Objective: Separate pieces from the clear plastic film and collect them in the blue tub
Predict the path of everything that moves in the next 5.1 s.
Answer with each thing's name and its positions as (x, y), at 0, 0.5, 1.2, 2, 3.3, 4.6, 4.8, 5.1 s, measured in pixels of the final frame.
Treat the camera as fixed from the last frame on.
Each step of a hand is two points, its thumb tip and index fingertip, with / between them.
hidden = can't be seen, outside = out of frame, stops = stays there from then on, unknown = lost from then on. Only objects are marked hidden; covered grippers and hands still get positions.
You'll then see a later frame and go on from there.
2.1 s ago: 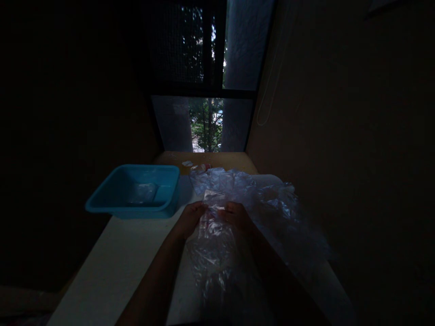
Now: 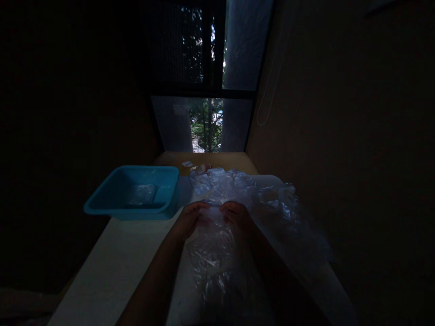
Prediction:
left hand: (207, 210)/(207, 209) (203, 212)/(202, 216) (204, 214)/(199, 219) (210, 209)/(213, 212) unknown
right hand: (223, 212)/(220, 210) (227, 211)/(222, 201) (223, 208)/(220, 202) (224, 205)/(220, 207) (221, 210)/(224, 218) (227, 201)/(227, 212) (221, 210)/(228, 217) (226, 203)/(230, 213)

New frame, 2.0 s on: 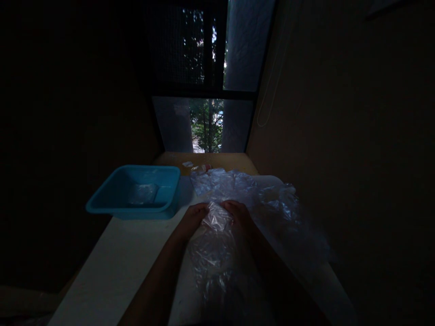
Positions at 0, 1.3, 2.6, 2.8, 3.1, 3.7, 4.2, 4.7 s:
right hand: (225, 205)/(220, 207) (222, 210)/(224, 217) (228, 201)/(228, 212) stops

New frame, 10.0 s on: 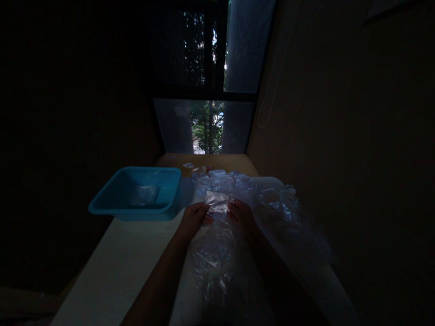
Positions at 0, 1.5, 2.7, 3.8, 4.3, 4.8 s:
blue plastic tub: (137, 194) (137, 194) (137, 194) (137, 194) (98, 201) (48, 209)
clear plastic film with folded end: (217, 230) (218, 226) (201, 222) (183, 203) (183, 212) (187, 222)
small folded clear plastic piece: (143, 195) (143, 195) hidden hidden hidden (67, 219)
left hand: (210, 206)/(211, 212) (206, 212)/(206, 203) (95, 225)/(93, 214) unknown
right hand: (227, 204)/(231, 213) (231, 201)/(232, 207) (207, 196)/(211, 203) (188, 193)/(190, 200) (187, 193)/(189, 203) (187, 197)/(192, 204)

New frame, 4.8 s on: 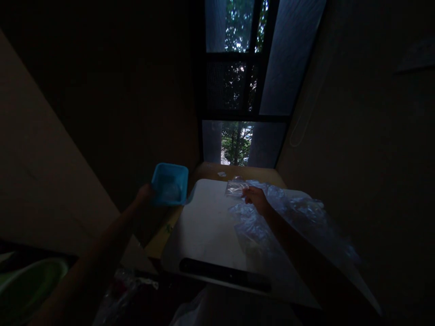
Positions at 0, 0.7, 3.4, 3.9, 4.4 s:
blue plastic tub: (169, 185) (213, 199) (231, 205) stops
clear plastic film with folded end: (241, 205) (254, 211) (263, 204) stops
small folded clear plastic piece: (170, 193) (208, 207) (223, 216) hidden hidden
left hand: (157, 190)/(155, 190) (194, 188)/(199, 182) (219, 218)/(219, 215) unknown
right hand: (243, 189)/(244, 194) (260, 189)/(261, 195) (263, 186)/(267, 192) stops

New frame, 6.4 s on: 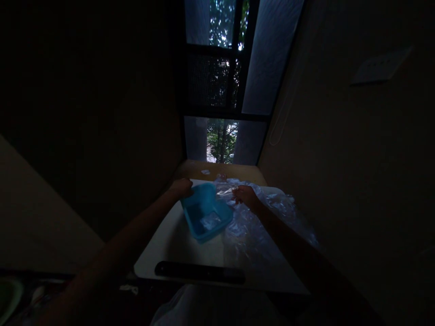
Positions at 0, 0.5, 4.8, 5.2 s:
blue plastic tub: (206, 212) (209, 211) (213, 206) (213, 206)
clear plastic film with folded end: (231, 202) (228, 198) (238, 205) (240, 206)
small folded clear plastic piece: (210, 221) (219, 213) (221, 208) (224, 211)
left hand: (193, 191)/(190, 190) (190, 206)/(183, 212) (215, 212)/(221, 203) (220, 214)/(229, 214)
right hand: (231, 190)/(234, 196) (230, 192)/(233, 198) (235, 197)/(235, 190) (234, 200)/(234, 191)

